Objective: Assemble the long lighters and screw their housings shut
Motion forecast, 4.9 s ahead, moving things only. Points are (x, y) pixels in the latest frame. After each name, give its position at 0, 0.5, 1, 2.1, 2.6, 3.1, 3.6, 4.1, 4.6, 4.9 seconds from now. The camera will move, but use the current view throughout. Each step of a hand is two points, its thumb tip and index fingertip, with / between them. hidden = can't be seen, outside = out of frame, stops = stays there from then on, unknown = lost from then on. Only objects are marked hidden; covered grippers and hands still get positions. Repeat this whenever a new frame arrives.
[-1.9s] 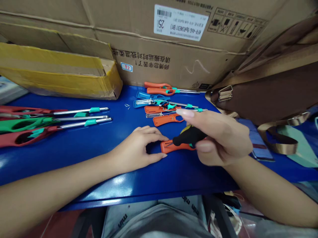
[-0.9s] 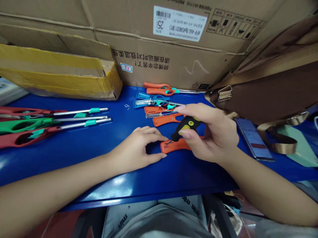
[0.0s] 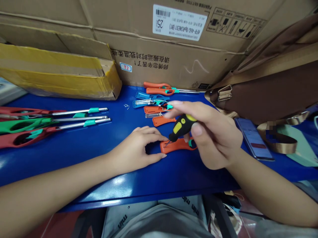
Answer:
black and yellow screwdriver: (179, 130) (180, 128) (180, 131) (177, 130) (178, 129) (178, 129) (180, 130) (177, 137) (183, 133) (187, 98)
orange long lighter: (183, 144) (183, 144) (181, 145) (183, 144) (183, 143) (183, 143) (183, 142) (178, 145) (176, 146) (183, 144)
left hand: (165, 155)/(170, 142) (166, 155)/(169, 143) (166, 154)/(169, 144) (166, 155)/(170, 144) (166, 155)/(170, 144) (167, 155)/(171, 143) (167, 154)/(169, 145) (167, 154)/(170, 145) (165, 154)/(169, 145) (155, 155)/(159, 144)
right hand: (193, 128)/(170, 113) (185, 132)/(174, 108) (182, 133)/(170, 117) (186, 131)/(167, 115) (188, 129)/(167, 115) (191, 128)/(166, 113) (188, 131)/(168, 118) (185, 138)/(163, 128) (173, 141)/(173, 127) (190, 92)/(201, 91)

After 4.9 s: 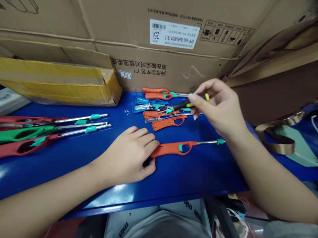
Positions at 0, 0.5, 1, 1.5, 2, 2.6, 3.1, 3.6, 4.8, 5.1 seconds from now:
black and yellow screwdriver: (183, 104) (168, 128) (173, 129) (179, 135) stops
orange long lighter: (182, 147) (179, 150) (168, 150) (166, 126) (166, 127) (164, 127) (164, 131) (162, 126) (140, 98) (158, 100)
left hand: (155, 159)/(159, 149) (158, 156)/(167, 145) (146, 153)/(151, 151) (151, 141)/(130, 144) (157, 141)/(140, 146) (153, 138)/(148, 137) (152, 141)/(146, 140) (155, 136)/(142, 141) (130, 105)/(131, 104) (152, 103)/(151, 101)
right hand: (186, 98)/(196, 97) (177, 131)/(173, 128) (183, 131)/(178, 129) (203, 127)/(198, 118) (182, 130)/(183, 132) (176, 129)/(175, 129) (177, 128)/(175, 131) (172, 129)/(170, 129) (163, 115)/(157, 110) (166, 122)/(160, 115)

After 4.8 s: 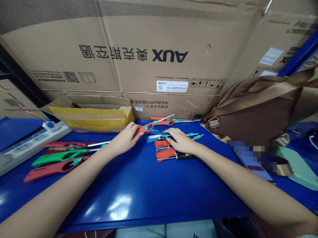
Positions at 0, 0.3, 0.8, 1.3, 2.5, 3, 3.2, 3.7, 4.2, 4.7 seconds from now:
black and yellow screwdriver: (179, 157) (179, 157) (179, 157) (184, 164) (189, 132) (186, 130) stops
orange long lighter: (150, 126) (163, 127) (170, 126) stops
orange housing cover half: (167, 154) (167, 154) (167, 154) (174, 160) (175, 159) (170, 171) (168, 169) stops
orange housing base half: (163, 143) (163, 143) (163, 143) (163, 143) (163, 143) (168, 158) (169, 158) (167, 157) stops
metal nozzle tube with wires: (196, 138) (196, 138) (196, 138) (196, 138) hidden (193, 163) (205, 171) (187, 165) (180, 161) (182, 158)
teal trigger piece: (173, 135) (173, 135) (173, 135) (173, 135) (173, 135) (175, 155) (176, 156) (172, 163) (174, 158) (174, 156)
clear gas tank: (162, 148) (162, 148) (162, 148) (162, 148) (162, 148) (162, 163) (162, 164) (164, 162) (163, 161) (162, 159)
left hand: (143, 132)/(143, 131) (159, 129)/(158, 127) (163, 127)/(162, 124) (164, 161)/(167, 156) (160, 170)/(162, 170) (162, 171)/(168, 161) (164, 173)/(168, 160) (164, 163)/(164, 163) (162, 167)/(164, 166) (162, 165)/(163, 163)
right hand: (167, 139)/(163, 135) (170, 144)/(165, 138) (172, 144)/(167, 139) (187, 168)/(187, 165) (189, 145)/(189, 145) (186, 163)/(184, 164) (180, 159)/(179, 157) (179, 164)/(179, 166) (178, 161)/(175, 160) (180, 158)/(180, 159)

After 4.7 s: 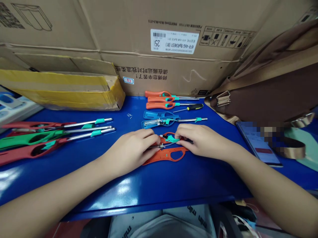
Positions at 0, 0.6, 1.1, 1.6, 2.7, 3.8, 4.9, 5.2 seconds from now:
orange housing base half: (163, 139) (163, 139) (162, 132) stops
metal nozzle tube with wires: (181, 141) (189, 144) hidden hidden (188, 142) (194, 142) (193, 145) (195, 143)
teal trigger piece: (172, 139) (175, 144) (170, 142) (171, 141) (173, 145) (181, 139) stops
left hand: (158, 149)/(158, 147) (159, 149)/(158, 147) (165, 155)/(168, 152) (160, 152)/(163, 152) (158, 146)/(161, 142) (159, 145)/(160, 139) (160, 150)/(161, 151) (161, 160)/(160, 151)
right hand: (179, 141)/(179, 142) (183, 148)/(179, 147) (173, 151)/(173, 152) (178, 149)/(179, 154) (180, 144)/(177, 144) (193, 144)/(195, 143) (195, 149)/(196, 149) (198, 146)/(199, 148)

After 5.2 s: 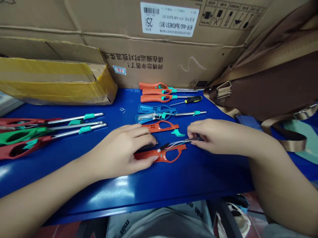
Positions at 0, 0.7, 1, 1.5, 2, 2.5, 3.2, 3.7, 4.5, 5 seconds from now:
orange housing cover half: (161, 155) (161, 153) (160, 147) (158, 138) (158, 136) (157, 132) stops
orange housing base half: (157, 128) (156, 128) (158, 125) (168, 117) (162, 161) (160, 153) (157, 148) (156, 147) (153, 150) (153, 150)
metal nozzle tube with wires: (193, 139) (185, 135) (185, 135) (185, 135) (185, 135) (186, 125) (194, 143) (188, 140) (183, 139) (179, 143)
left hand: (156, 157)/(155, 148) (154, 158)/(153, 149) (154, 152)/(151, 145) (152, 143)/(149, 136) (158, 151)/(152, 139) (153, 162)/(152, 154) (148, 154)/(149, 147) (153, 147)/(157, 143) (159, 144)/(157, 142) (157, 142)/(157, 139)
right hand: (196, 142)/(196, 143) (177, 127)/(179, 128) (183, 120)/(184, 123) (196, 113)/(201, 117) (187, 135)/(187, 138) (187, 128)/(187, 126) (191, 145)/(192, 146) (188, 143)/(186, 143) (182, 141)/(174, 141) (175, 149)/(179, 148)

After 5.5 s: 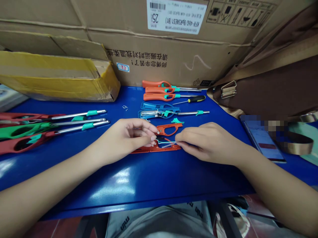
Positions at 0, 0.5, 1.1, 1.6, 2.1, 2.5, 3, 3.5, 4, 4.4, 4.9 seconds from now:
metal nozzle tube with wires: (178, 142) (180, 147) (192, 148) (191, 147) (191, 146) (192, 146) (173, 144) (170, 151) (179, 152) (188, 152) (189, 150)
left hand: (158, 138)/(158, 135) (155, 140)/(157, 140) (150, 154)/(159, 140) (152, 151)/(160, 144) (154, 150)/(162, 141) (153, 149)/(157, 145) (161, 153)/(166, 142) (162, 155)/(167, 142) (162, 153)/(166, 143) (162, 154)/(165, 146) (162, 153)/(165, 146)
right hand: (181, 144)/(177, 144) (180, 150)/(179, 150) (189, 150)/(188, 149) (186, 149)/(189, 153) (186, 148)/(187, 151) (186, 147)/(186, 151) (172, 146)/(167, 143) (171, 148)/(162, 146) (179, 145)/(175, 146) (184, 154)/(182, 157) (184, 153)/(183, 153)

